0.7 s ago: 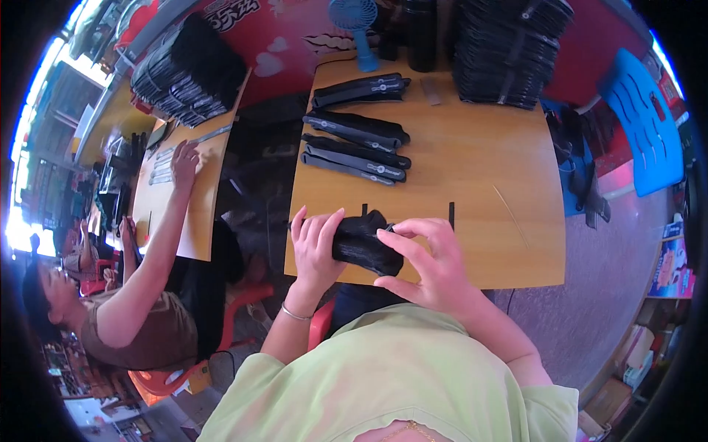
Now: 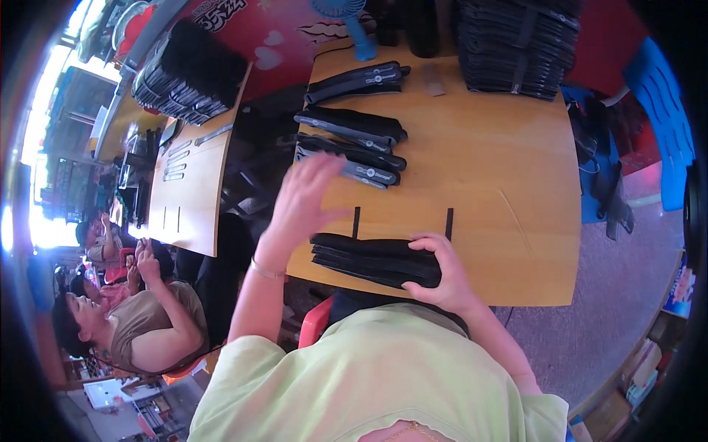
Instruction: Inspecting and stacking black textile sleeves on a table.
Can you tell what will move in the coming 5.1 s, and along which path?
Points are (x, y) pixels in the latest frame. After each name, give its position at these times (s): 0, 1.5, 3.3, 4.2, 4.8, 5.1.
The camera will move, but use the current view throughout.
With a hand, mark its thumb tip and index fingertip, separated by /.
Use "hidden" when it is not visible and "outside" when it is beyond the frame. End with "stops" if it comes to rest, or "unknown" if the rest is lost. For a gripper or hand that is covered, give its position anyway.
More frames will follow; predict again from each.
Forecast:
bundle of black textile sleeves: (354, 160) (346, 180) (305, 199) (308, 203) (338, 186) (335, 184)
left hand: (348, 210)/(345, 159) (332, 194)/(346, 163) (271, 195)/(300, 167) (280, 197)/(312, 173) (353, 157)/(356, 132) (360, 148)/(383, 113)
right hand: (410, 285)/(418, 244) (367, 152)/(357, 117) (352, 284)/(341, 249) (340, 279)/(322, 240) (370, 205)/(362, 172) (378, 204)/(373, 172)

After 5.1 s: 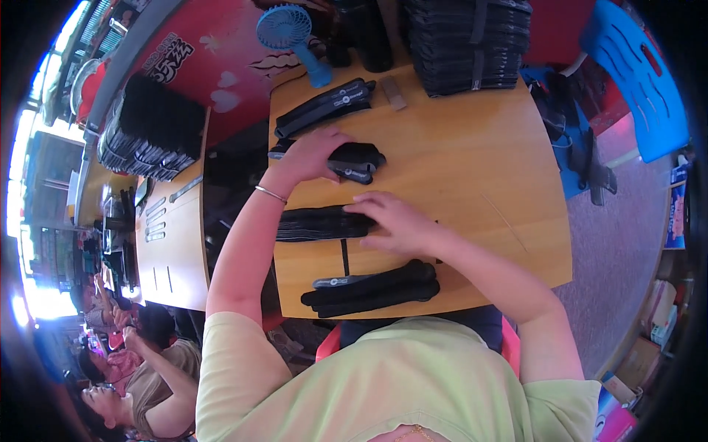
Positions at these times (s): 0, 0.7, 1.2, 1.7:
bundle of black textile sleeves: (334, 158) (308, 166) (305, 168) (307, 180)
left hand: (338, 179)/(354, 140) (321, 176)/(309, 137) (325, 174)/(306, 139) (323, 182)/(302, 152)
right hand: (367, 234)/(357, 204) (377, 189)/(379, 172) (349, 215)/(334, 177) (353, 214)/(327, 182)

